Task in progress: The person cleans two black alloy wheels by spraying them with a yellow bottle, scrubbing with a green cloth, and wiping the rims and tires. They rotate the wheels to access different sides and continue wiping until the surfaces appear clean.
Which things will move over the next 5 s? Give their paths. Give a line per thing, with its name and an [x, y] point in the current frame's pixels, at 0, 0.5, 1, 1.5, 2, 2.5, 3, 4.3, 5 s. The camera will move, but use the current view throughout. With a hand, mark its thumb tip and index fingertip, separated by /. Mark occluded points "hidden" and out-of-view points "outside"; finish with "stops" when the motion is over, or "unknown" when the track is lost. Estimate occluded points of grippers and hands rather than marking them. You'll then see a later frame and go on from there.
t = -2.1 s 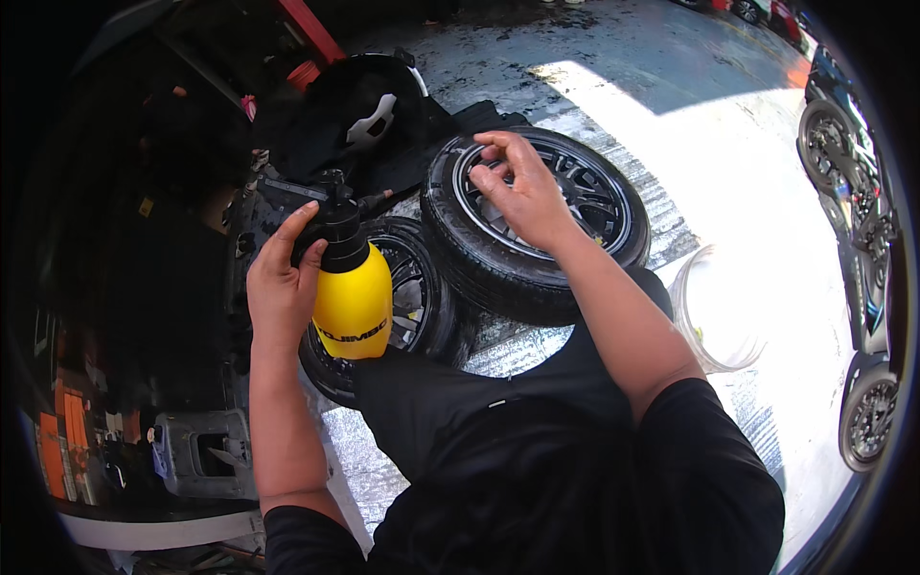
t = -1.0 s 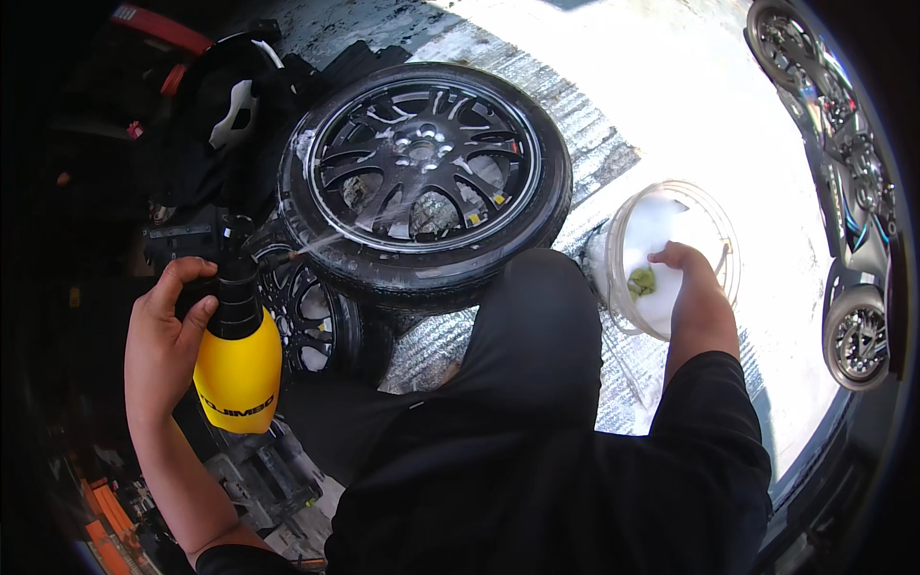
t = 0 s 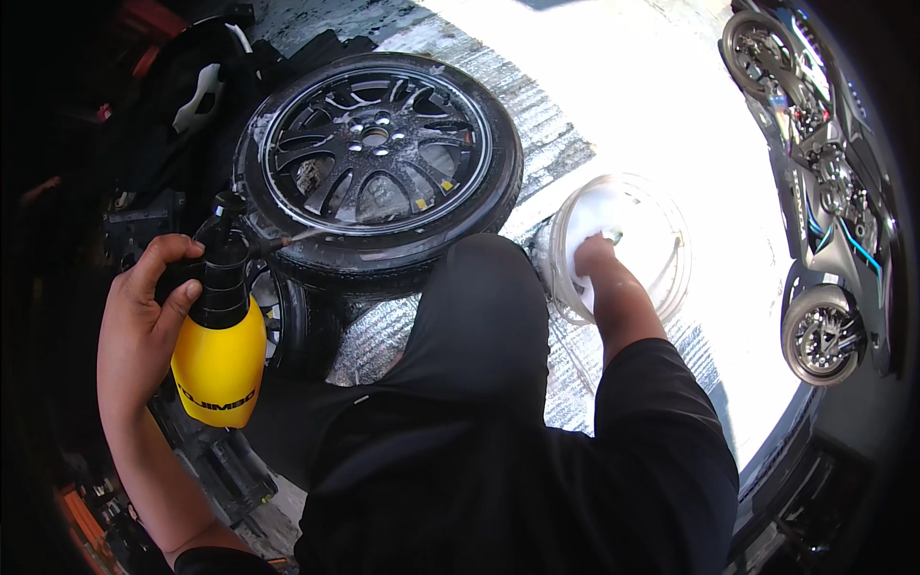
yellow spray bottle: [218, 342] [200, 289] [126, 370] [149, 499] [207, 396] [220, 412] [216, 409] [289, 472] [299, 480]
green cloth: [609, 239] [616, 278] [644, 268] [633, 270] [631, 269] [634, 267] [635, 262] [611, 135] [293, 136]
left hand: [185, 281]/[186, 255] [164, 196]/[162, 174] [100, 270]/[97, 251] [107, 401]/[99, 378] [181, 354]/[191, 305] [192, 361]/[187, 328] [182, 367]/[165, 325] [266, 473]/[260, 476] [221, 455]/[198, 457]
right hand: [584, 268]/[586, 259] [629, 290]/[632, 280] [649, 272]/[655, 263] [640, 270]/[651, 266] [636, 267]/[648, 269] [638, 268]/[650, 266] [640, 264]/[654, 261] [647, 106]/[630, 97] [291, 150]/[292, 126]

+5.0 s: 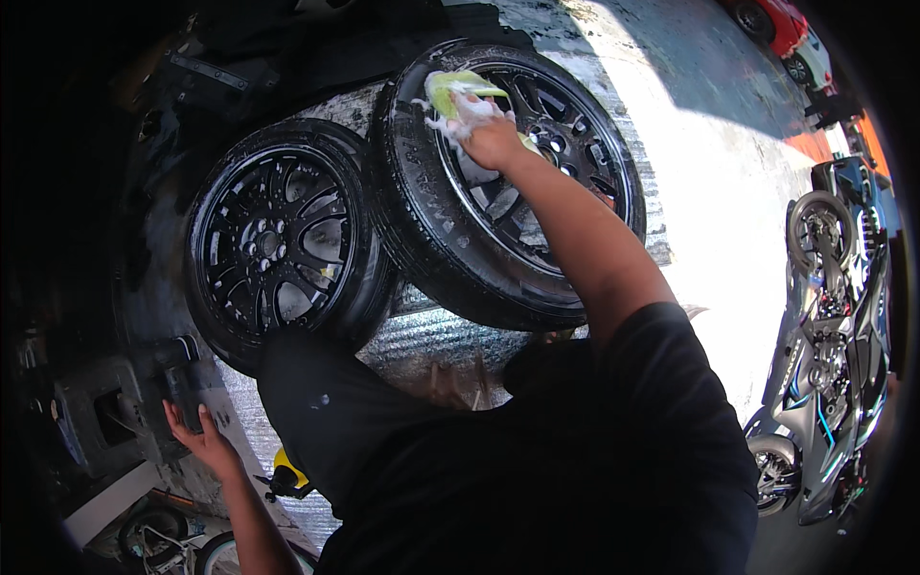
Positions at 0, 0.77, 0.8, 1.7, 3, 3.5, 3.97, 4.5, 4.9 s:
green cloth: [460, 98] [554, 136] [561, 140] [462, 113] [534, 92] [561, 144] [495, 121] [562, 120] [586, 160]
left hand: [201, 410]/[169, 403] [398, 113]/[370, 89] [395, 115]/[368, 91] [407, 119]/[392, 92] [406, 124]/[394, 91] [409, 127]/[397, 94] [403, 129]/[391, 94] [405, 128]/[392, 93] [412, 122]/[397, 90]
right hand: [454, 111]/[461, 86] [571, 102]/[569, 103] [584, 113]/[583, 113] [457, 119]/[455, 120] [497, 93]/[501, 73] [571, 166]/[569, 140] [475, 144]/[476, 111] [550, 147]/[559, 128] [574, 173]/[588, 165]

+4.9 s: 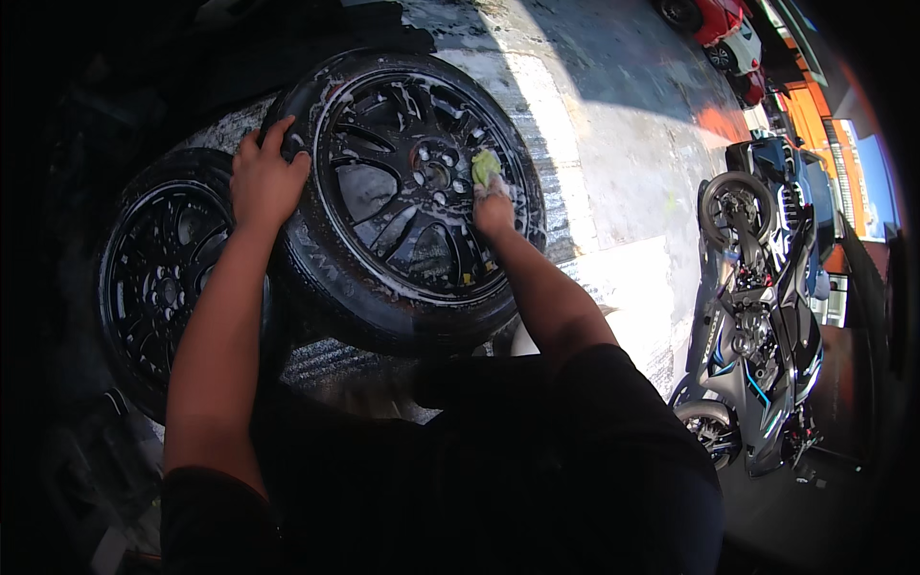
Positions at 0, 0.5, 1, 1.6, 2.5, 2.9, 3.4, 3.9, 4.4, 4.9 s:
green cloth: [486, 171] [473, 219] [420, 172] [453, 185] [408, 136] [354, 116] [397, 102] [366, 159] [394, 192] [369, 215]
right hand: [473, 186]/[488, 175] [479, 274]/[473, 242] [384, 207]/[397, 176] [450, 202]/[461, 172] [400, 143]/[397, 137] [363, 110]/[363, 119] [410, 132]/[413, 122] [336, 143]/[364, 146] [393, 228]/[380, 201] [366, 230]/[358, 201]

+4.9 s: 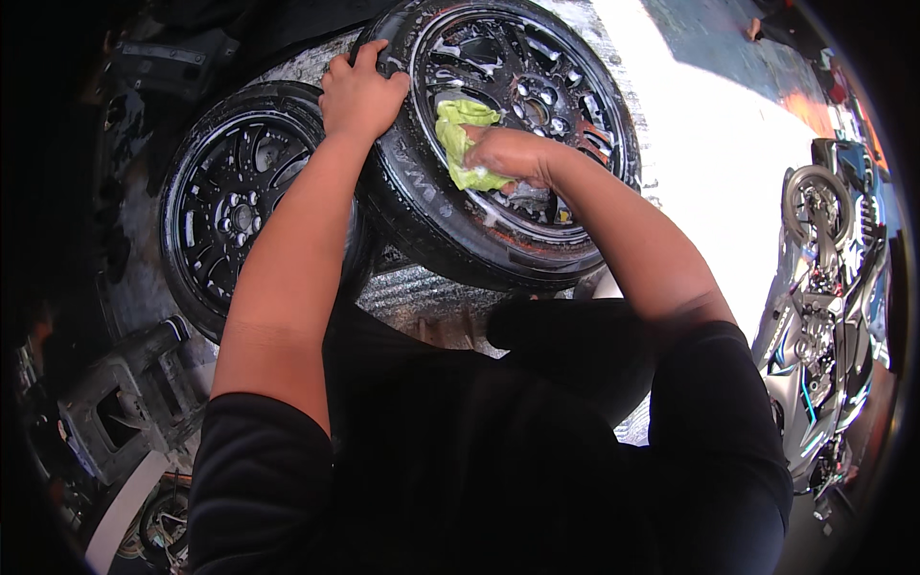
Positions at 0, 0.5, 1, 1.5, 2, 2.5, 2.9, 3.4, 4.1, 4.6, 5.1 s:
green cloth: [466, 144] [472, 120] [559, 135] [511, 144] [523, 137] [528, 207] [569, 208] [597, 198] [612, 182] [575, 192] [638, 164]
left hand: [400, 74]/[379, 41] [398, 71]/[378, 39] [396, 72]/[377, 40] [398, 71]/[378, 39] [398, 68]/[379, 36] [397, 68]/[377, 37] [395, 70]/[377, 37] [395, 68]/[378, 35] [382, 72]/[369, 39] stops
right hand: [463, 158]/[454, 129] [483, 122]/[463, 104] [595, 133]/[581, 120] [512, 188]/[488, 161] [555, 167]/[529, 149] [526, 209]/[520, 196] [590, 200]/[573, 194] [592, 204]/[580, 189] [625, 201]/[618, 179] [572, 178]/[570, 181] [657, 162]/[653, 164]

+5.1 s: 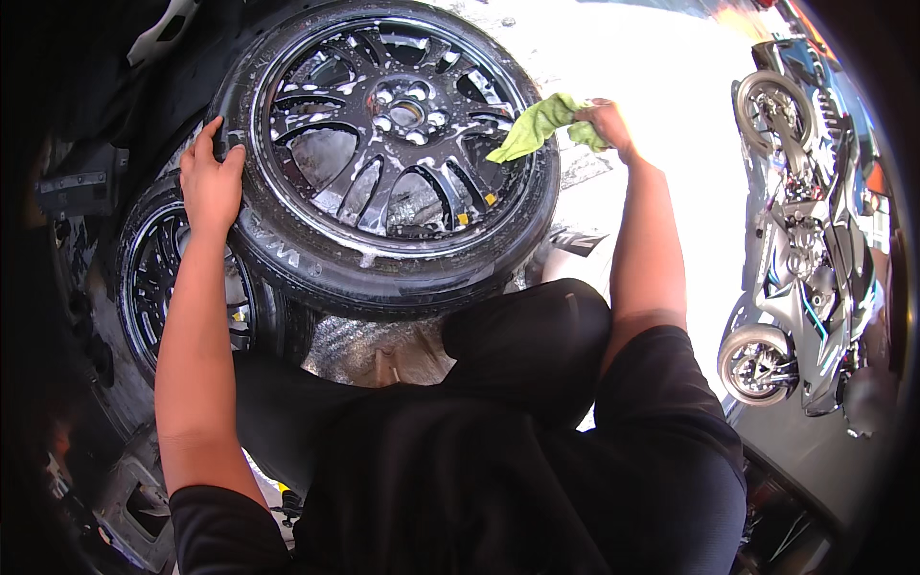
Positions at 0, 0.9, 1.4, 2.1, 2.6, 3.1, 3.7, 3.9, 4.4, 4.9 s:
green cloth: [546, 125] [523, 86] [468, 106] [511, 99] [455, 37] [460, 97] [455, 93] [445, 93] [442, 103] [462, 114]
right hand: [566, 116]/[564, 119] [532, 116]/[516, 98] [454, 79]/[450, 83] [519, 67]/[526, 61] [463, 63]/[464, 60] [462, 84]/[472, 54] [466, 73]/[452, 63] [464, 100]/[452, 88] [429, 86]/[425, 99] [467, 121]/[468, 111]

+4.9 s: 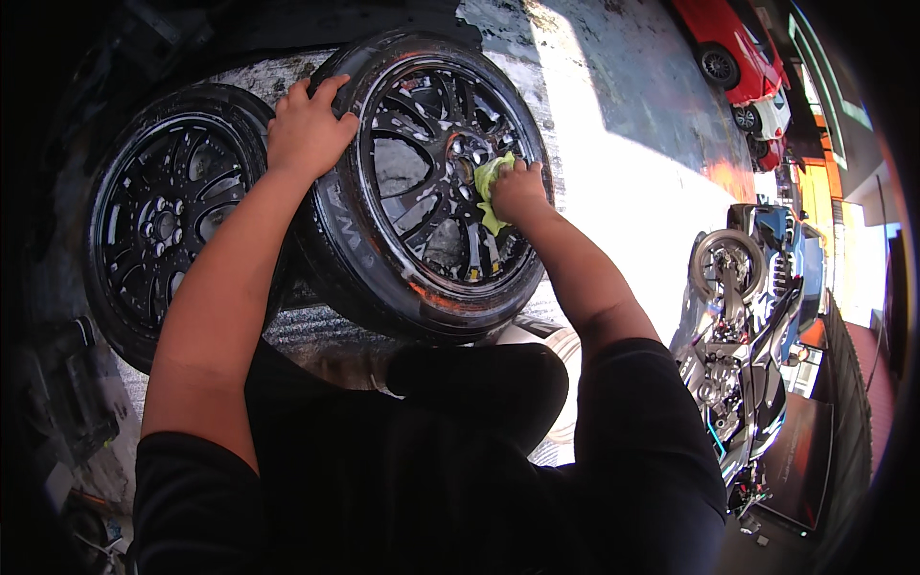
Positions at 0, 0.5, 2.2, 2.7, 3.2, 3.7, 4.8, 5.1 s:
green cloth: [493, 188] [486, 200] [467, 177] [402, 128] [477, 70] [520, 279] [481, 69] [542, 210]
left hand: [341, 115]/[335, 74] [340, 115]/[333, 74] [339, 121]/[332, 80] [320, 90]/[306, 69] [341, 150]/[341, 100] [347, 133]/[348, 88] [330, 163]/[331, 103] [331, 162]/[331, 103]
right hand: [496, 196]/[498, 188] [487, 216]/[481, 205] [474, 179]/[465, 173] [379, 174]/[388, 147] [466, 51]/[481, 52] [529, 248]/[547, 265] [481, 44]/[484, 54] [549, 177]/[550, 192]

